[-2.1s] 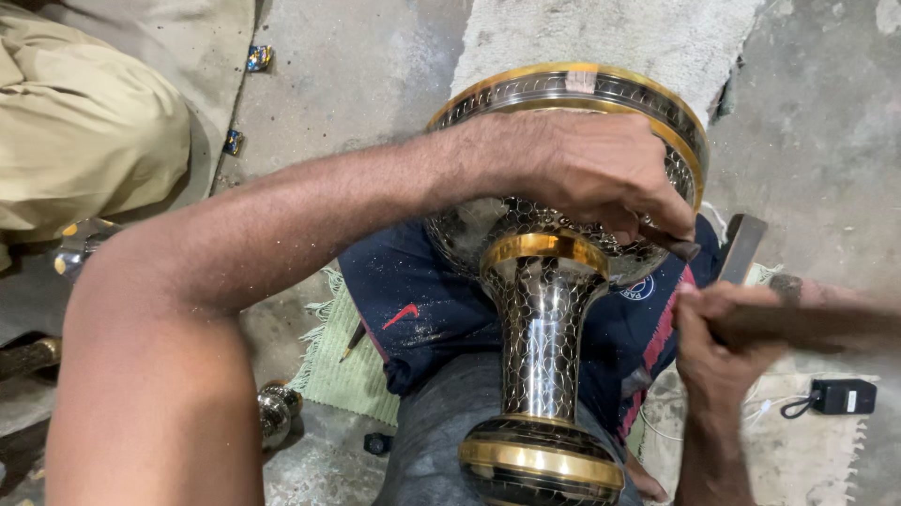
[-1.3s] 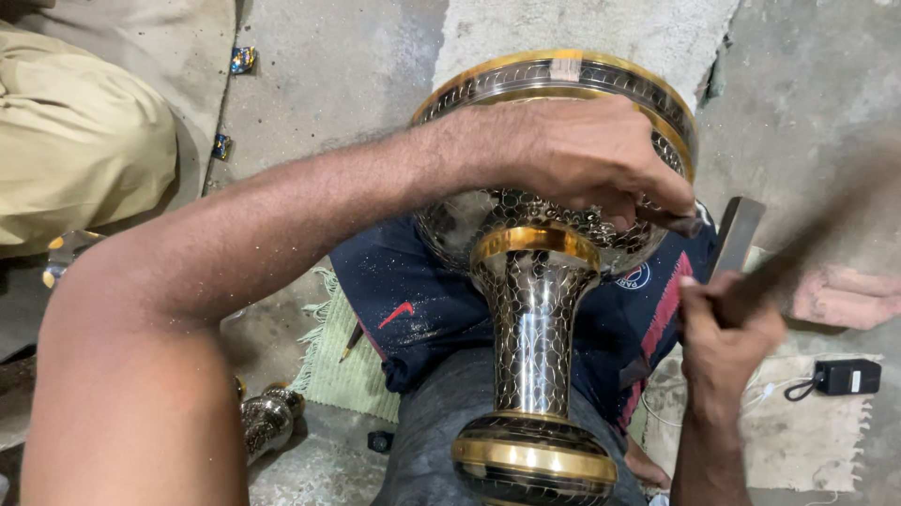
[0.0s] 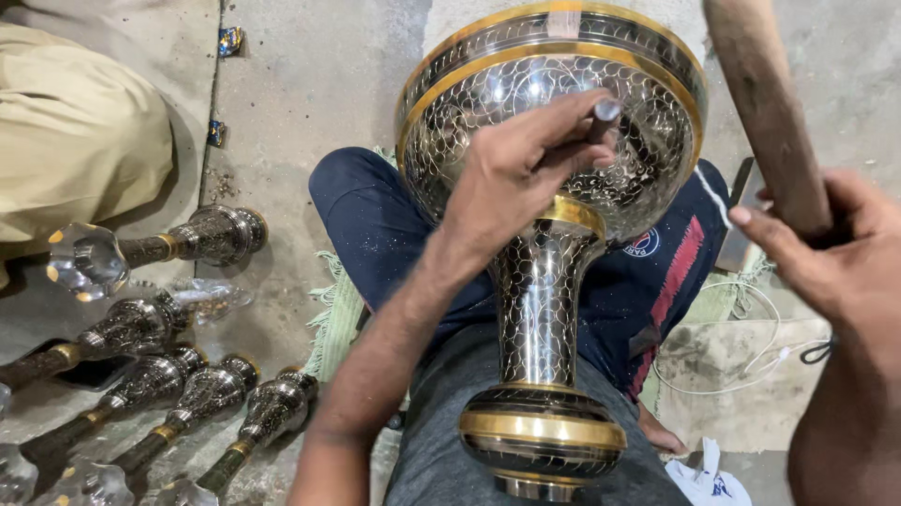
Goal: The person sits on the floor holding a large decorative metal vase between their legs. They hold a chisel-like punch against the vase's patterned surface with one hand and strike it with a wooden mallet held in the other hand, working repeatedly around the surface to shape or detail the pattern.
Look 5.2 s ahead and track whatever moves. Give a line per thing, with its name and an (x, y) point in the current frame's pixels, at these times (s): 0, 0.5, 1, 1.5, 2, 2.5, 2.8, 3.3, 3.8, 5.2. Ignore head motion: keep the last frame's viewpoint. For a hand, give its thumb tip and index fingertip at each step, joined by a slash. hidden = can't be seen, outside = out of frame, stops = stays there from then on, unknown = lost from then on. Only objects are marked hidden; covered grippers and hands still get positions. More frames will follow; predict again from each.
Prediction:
metal chisel punch: (600, 121) (608, 130) (614, 152) (597, 148) (601, 148) (606, 149) (608, 149) (608, 152) (633, 103) (627, 119)
wooden mallet stick: (767, 112) (868, 100) (715, 117) (725, 127) (729, 164) (720, 164) (782, 140) (796, 158) (733, 137) (715, 125)
left hand: (606, 144)/(612, 86) (604, 148)/(612, 106) (603, 162)/(617, 124) (586, 163)/(600, 136) (585, 161)/(598, 148) (603, 167)/(617, 151) (592, 162)/(614, 126) (584, 167)/(601, 142) (612, 117)/(639, 84) (602, 138)/(638, 101)
right hand: (743, 219)/(772, 196) (796, 177)/(806, 168) (808, 183)/(818, 152) (792, 198)/(819, 176) (809, 196)/(818, 166) (822, 193)/(833, 177) (817, 184)/(824, 165) (817, 179)/(815, 162) (805, 205)/(808, 166) (801, 180)/(835, 141)

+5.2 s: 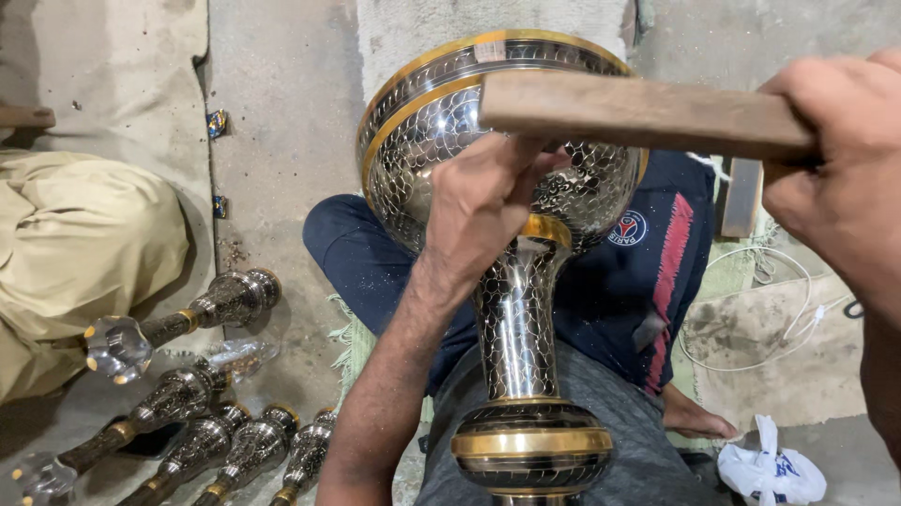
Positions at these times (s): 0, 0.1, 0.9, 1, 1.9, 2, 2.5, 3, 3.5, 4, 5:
metal chisel punch: (563, 128) (563, 129) (571, 131) (572, 131) (579, 134) (580, 134) (351, 302) (431, 356) (487, 351) (465, 263) (604, 121)
wooden mallet stick: (650, 115) (774, 72) (798, 82) (654, 118) (671, 119) (765, 102) (775, 298) (651, 417) (664, 402) (736, 366) (796, 148)
left hand: (547, 149)/(563, 113) (551, 154)/(560, 110) (552, 164)/(562, 127) (556, 156)/(572, 135) (553, 150)/(570, 132) (549, 160)/(570, 128) (386, 293)/(363, 283) (469, 366)/(453, 344) (528, 354)/(527, 332) (509, 272)/(508, 242) (574, 155)/(605, 95)
right hand: (749, 151)/(766, 110) (737, 143)/(762, 93) (745, 149)/(761, 134) (756, 156)/(753, 130) (772, 145)/(774, 128) (763, 146)/(781, 136) (715, 302)/(737, 274) (665, 477)/(616, 427) (673, 439)/(641, 397) (691, 361)/(663, 337) (750, 233)/(774, 198)

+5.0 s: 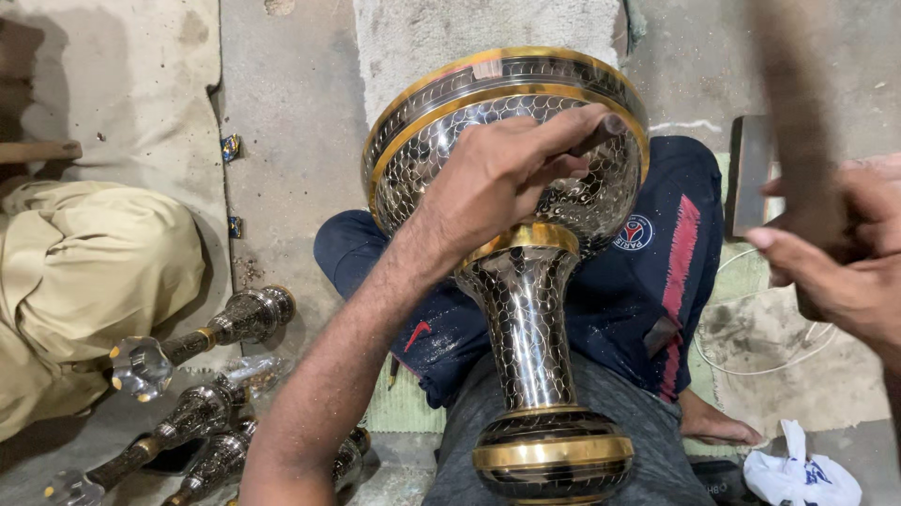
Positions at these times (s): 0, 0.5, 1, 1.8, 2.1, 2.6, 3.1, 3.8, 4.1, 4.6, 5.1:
metal chisel punch: (601, 131) (604, 149) (623, 157) (626, 163) (625, 166) (607, 172) (628, 192) (628, 207) stops
wooden mallet stick: (800, 148) (728, 152) (757, 167) (826, 215) (718, 186) (704, 197) (695, 193) (665, 205) (796, 254) (690, 224) (797, 251)
left hand: (573, 165)/(601, 106) (589, 179)/(614, 140) (594, 184)/(621, 149) (589, 188)/(623, 151) (590, 177)/(633, 146) (589, 192)/(626, 155) (586, 189)/(631, 178) (599, 182)/(631, 187) (605, 183)/(636, 182) (614, 195)/(632, 187) (607, 201)/(626, 189)
right hand: (757, 235)/(781, 198) (742, 266)/(756, 229) (723, 256)/(763, 233) (725, 255)/(748, 253) (729, 258)/(748, 237) (730, 277)/(740, 245) (669, 278)/(687, 263) (657, 298)/(672, 273) (681, 281)/(699, 287) (654, 292)/(663, 289) (672, 269)/(691, 277)

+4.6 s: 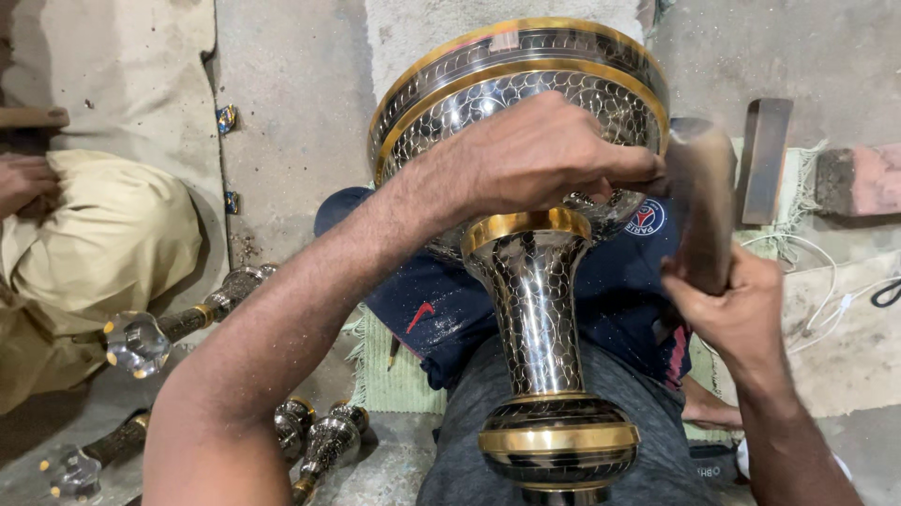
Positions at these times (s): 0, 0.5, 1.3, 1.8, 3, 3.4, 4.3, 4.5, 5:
metal chisel punch: (648, 186) (650, 187) (646, 194) (634, 201) (638, 209) (638, 209) (638, 208) (654, 120) (629, 184)
wooden mallet stick: (704, 208) (816, 238) (691, 195) (695, 229) (703, 238) (731, 243) (771, 280) (753, 250) (709, 198)
left hand: (632, 174)/(650, 167) (624, 181)/(644, 168) (617, 179)/(649, 174) (622, 198)/(641, 190) (617, 210)/(646, 192) (621, 206)/(642, 196) (614, 208)/(634, 199) (629, 140)/(679, 118) (607, 184)/(626, 176)
right hand: (662, 278)/(672, 274) (684, 255)/(703, 263) (656, 266)/(673, 259) (656, 276)/(671, 266) (650, 290)/(659, 297) (653, 285)/(668, 298) (671, 286)/(686, 295) (675, 268)/(688, 283) (658, 291)/(668, 290)

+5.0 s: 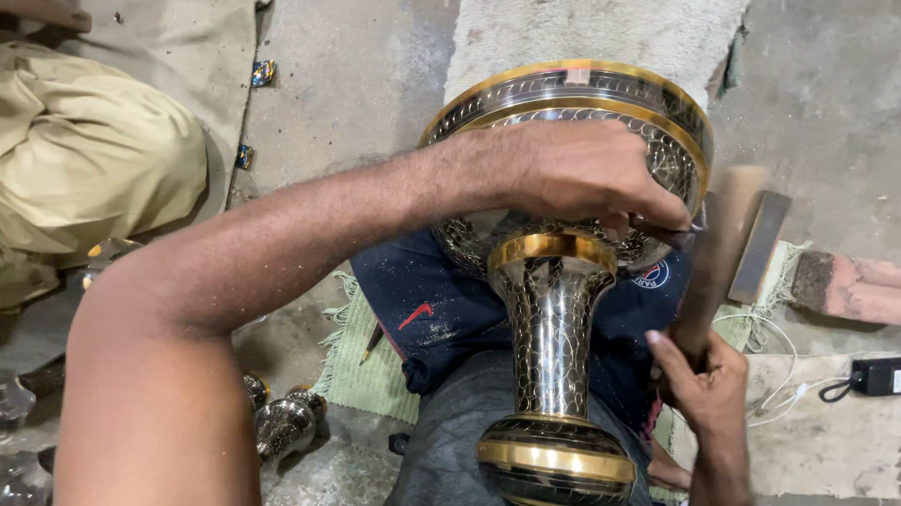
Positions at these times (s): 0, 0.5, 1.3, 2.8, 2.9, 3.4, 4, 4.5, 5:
metal chisel punch: (667, 235) (667, 233) (663, 240) (654, 246) (647, 236) (662, 235) (648, 169) (638, 193) hidden
wooden mallet stick: (715, 267) (812, 339) (795, 310) (807, 353) (698, 267) (730, 281) (715, 228) (735, 178) (713, 200)
left hand: (647, 230)/(666, 226) (646, 227)/(680, 221) (629, 238)/(662, 230) (631, 237)/(652, 232) (634, 238)/(646, 231) (633, 237)/(663, 227) (628, 192)/(663, 154) (620, 209)/(646, 173) (609, 199)/(636, 169)
right hand: (650, 342)/(659, 343) (703, 320)/(736, 320) (687, 311)/(708, 319) (696, 306)/(718, 318) (660, 303)/(672, 300) (675, 307)/(693, 303) (684, 316)/(707, 297) (776, 275)/(799, 250) (794, 281)/(808, 243)

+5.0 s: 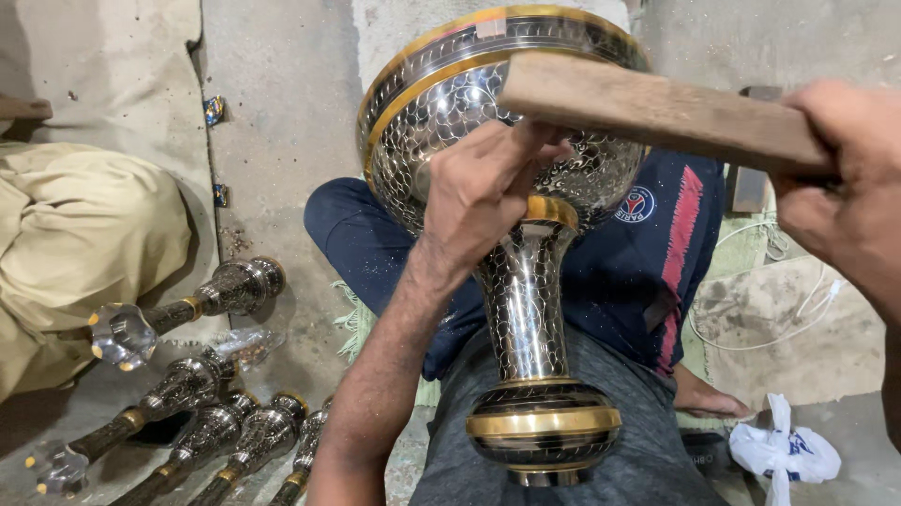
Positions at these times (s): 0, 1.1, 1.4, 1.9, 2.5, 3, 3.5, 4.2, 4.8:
metal chisel punch: hidden hidden (576, 130) (578, 133) (574, 115) (455, 76) (549, 137) hidden hidden
wooden mallet stick: (669, 115) (681, 130) (828, 82) (760, 135) (700, 102) (723, 93) (671, 138) (634, 139) (603, 147)
left hand: (553, 145)/(563, 107) (557, 150)/(569, 136) (557, 162)/(570, 116) (544, 167)/(567, 117) (565, 138)/(582, 98) (476, 101)/(467, 48) (548, 155)/(547, 120) (528, 157)/(531, 149) (517, 159)/(512, 129)
right hand: (773, 179)/(777, 135) (790, 196)/(776, 154) (786, 148)/(799, 133) (781, 158)/(790, 121) (791, 155)/(796, 138) (708, 200)/(741, 172) (694, 221)/(720, 165) (737, 223)/(731, 171) (718, 214)/(727, 173)

